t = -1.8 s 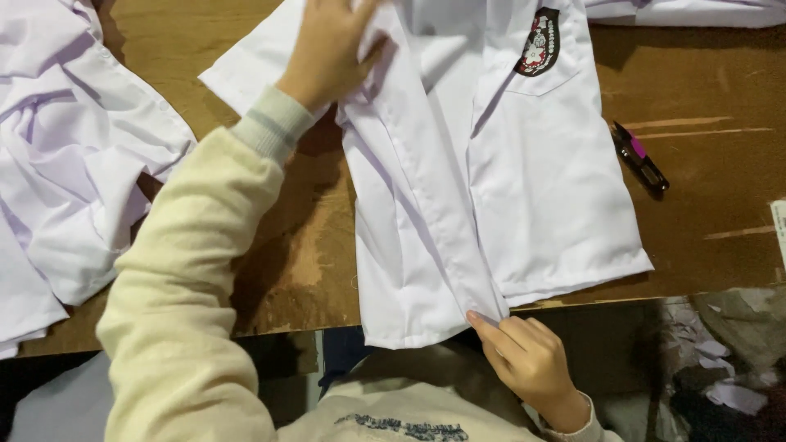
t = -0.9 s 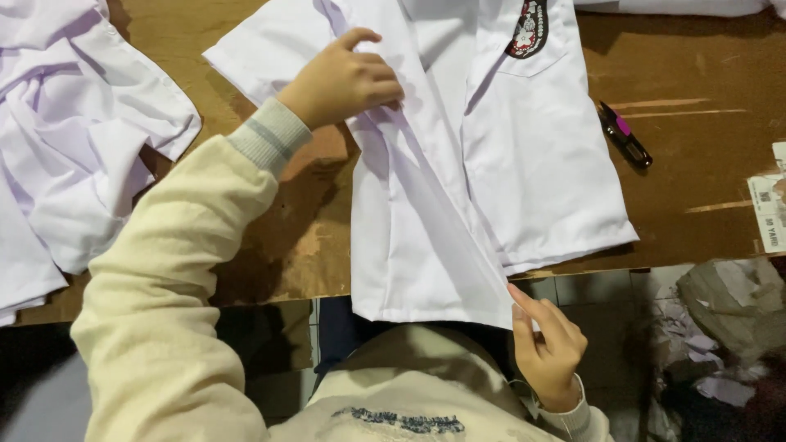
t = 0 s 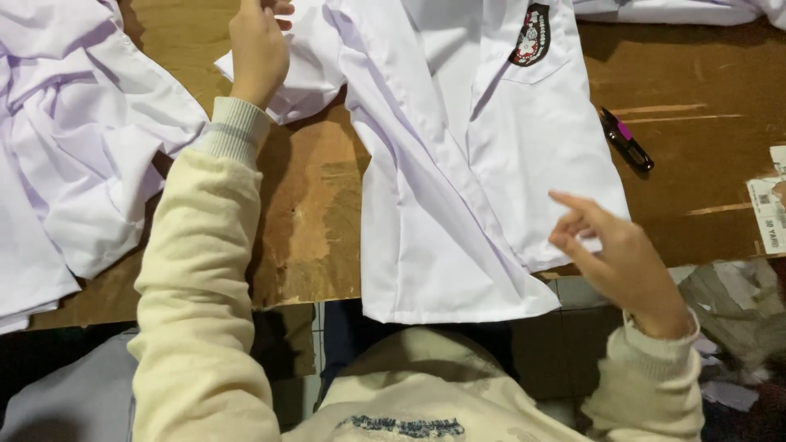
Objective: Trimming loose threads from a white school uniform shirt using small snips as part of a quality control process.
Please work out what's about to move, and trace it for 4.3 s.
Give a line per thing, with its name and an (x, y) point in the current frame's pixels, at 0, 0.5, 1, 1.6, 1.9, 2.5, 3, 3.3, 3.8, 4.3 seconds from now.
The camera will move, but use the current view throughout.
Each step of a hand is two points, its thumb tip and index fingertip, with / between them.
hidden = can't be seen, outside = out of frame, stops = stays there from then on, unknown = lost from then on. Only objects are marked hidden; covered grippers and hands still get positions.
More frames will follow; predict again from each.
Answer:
white school shirt with pocket badge: (457, 129) (460, 127) (458, 135) (463, 132) (468, 124) (486, 128) (519, 133) (488, 134) (482, 133) hidden
left hand: (264, 7)/(284, 2) outside unknown
right hand: (553, 240)/(552, 196) (519, 14)/outside outside (442, 48)/(467, 15) outside/(525, 0) (393, 312)/(438, 285) (583, 324)/(594, 316) (489, 349)/(496, 342) (511, 336)/(505, 322) (526, 186)/(533, 158)

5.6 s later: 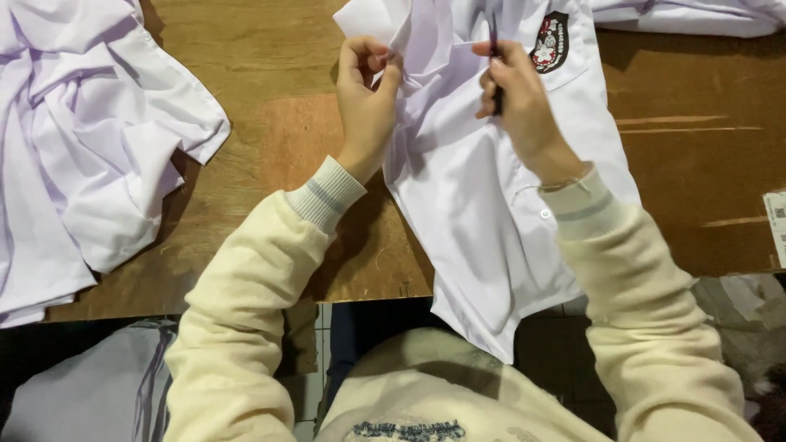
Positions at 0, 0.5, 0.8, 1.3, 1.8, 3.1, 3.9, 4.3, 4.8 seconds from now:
black and purple thread snips: (496, 68) (484, 66) (485, 69) (479, 70) (470, 73) (423, 93) (399, 105) (395, 121) (387, 123)
left hand: (399, 60)/(386, 53) (368, 85)/(375, 37) (375, 97)/(371, 38) (325, 64)/(288, 7) (276, 43)/(256, 30) (356, 101)/(348, 111) (367, 117)/(357, 123) stops
right hand: (495, 75)/(481, 51) (455, 66)/(458, 66) (454, 71)/(460, 71) (454, 69)/(445, 69) (453, 78)/(442, 74) (419, 104)/(417, 74) (386, 113)/(384, 89) (387, 130)/(386, 117) (378, 128)/(385, 120)

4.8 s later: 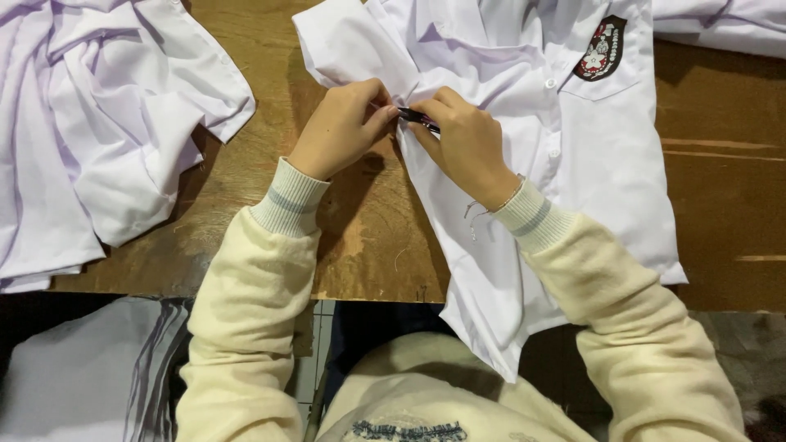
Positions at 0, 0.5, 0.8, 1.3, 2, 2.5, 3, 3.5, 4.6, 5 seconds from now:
black and purple thread snips: (420, 119) (420, 117) (420, 118) (446, 99) (468, 70) (464, 79) stops
left hand: (397, 109)/(384, 115) (397, 110)/(384, 116) (397, 110)/(384, 116) (389, 98)/(381, 106) (349, 137)/(342, 137) (401, 260)/(411, 223) (357, 335)/(354, 334) (271, 291)/(262, 291) (456, 297)/(451, 290) (468, 248)/(454, 245)
right hand: (410, 123)/(417, 116) (409, 121)/(417, 117) (408, 121)/(415, 116) (423, 102)/(430, 84) (459, 67)/(452, 55) (456, 70)/(448, 60) stops

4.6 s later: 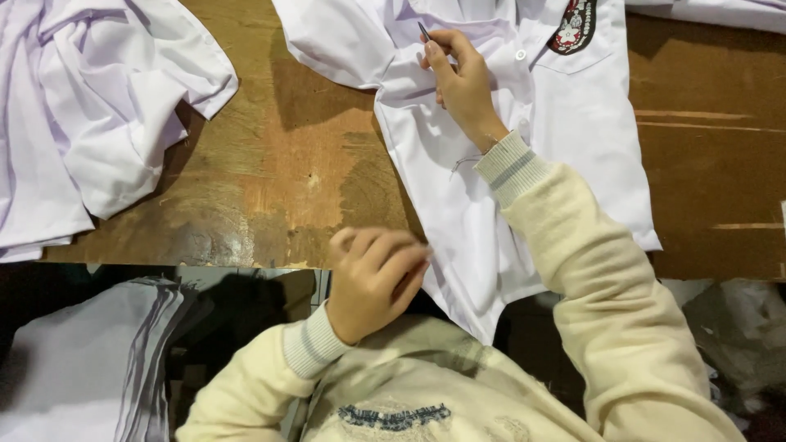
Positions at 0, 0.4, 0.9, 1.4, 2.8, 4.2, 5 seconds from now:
white school shirt with pocket badge: (504, 123) (504, 123) (504, 123) (504, 123) (504, 123) (487, 109) (464, 114)
black and purple thread snips: (429, 41) (427, 41) (424, 42) (428, 39) (638, 36) (678, 133) (678, 133)
left hand: (428, 260)/(424, 254) (446, 219)/(433, 216) (408, 214)/(405, 225) (293, 285)/(280, 295) (314, 283)/(335, 260) outside outside
right hand: (432, 44)/(424, 39) (431, 45)/(422, 40) (429, 46)/(422, 42) (433, 43)/(425, 39) (625, 43)/(633, 32) (368, 320)/(390, 319) (433, 277)/(414, 272)

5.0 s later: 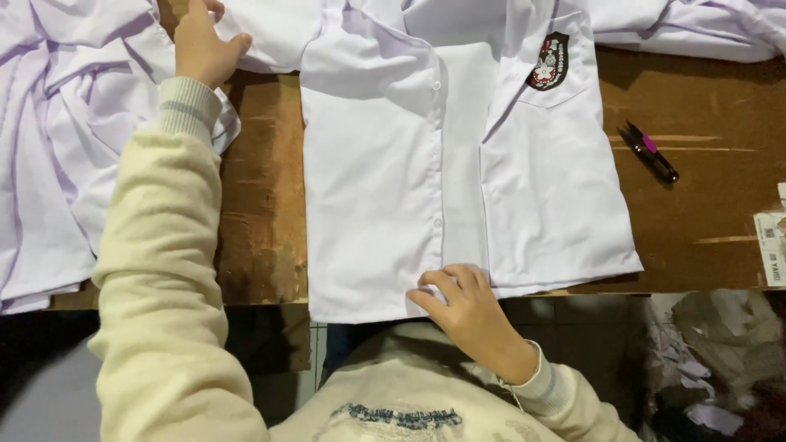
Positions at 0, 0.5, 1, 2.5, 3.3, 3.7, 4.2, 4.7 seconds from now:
white school shirt with pocket badge: (454, 141) (445, 148) (448, 148) (425, 147) (423, 154) (428, 156) (428, 158) (430, 152)
black and purple thread snips: (650, 152) (650, 152) (650, 152) (650, 152) (650, 152) (648, 145) (669, 105) (512, 46)
left hand: (244, 36)/(220, 13) (223, 31)/outside (412, 0)/(395, 4) (439, 28)/outside (437, 41)/(428, 3) (471, 82)/(464, 70) (464, 61)/(459, 66) (454, 44)/(453, 54)
right hand: (433, 299)/(416, 296) (412, 324)/(414, 303) (468, 291)/(483, 293) (559, 237)/(585, 219) (619, 237)/(641, 238) (636, 150)/(654, 138) (651, 114)/(671, 99) (498, 52)/(511, 41)

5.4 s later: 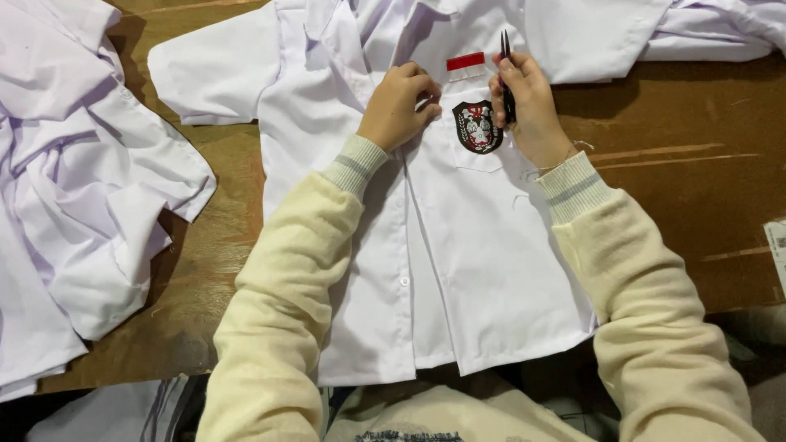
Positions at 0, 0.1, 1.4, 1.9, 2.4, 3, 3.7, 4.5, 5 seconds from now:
black and purple thread snips: (507, 83) (507, 84) (486, 78) (477, 95) (463, 101) (461, 103) (461, 103) (501, 62) (495, 60)
left hand: (442, 110)/(436, 100) (440, 108)/(434, 101) (424, 81)/(421, 91) (434, 98)/(429, 98) (432, 94)/(426, 96) (433, 94)/(427, 94) (432, 94)/(428, 93) (324, 301)/(334, 312) (206, 416)/(200, 426)
right hand: (500, 62)/(494, 61) (500, 62)/(493, 61) (478, 75)/(479, 67) (466, 104)/(468, 85) (453, 109)/(459, 96) (449, 107)/(456, 102) (451, 106)/(458, 105) (503, 63)/(499, 68) (498, 64)/(501, 67)

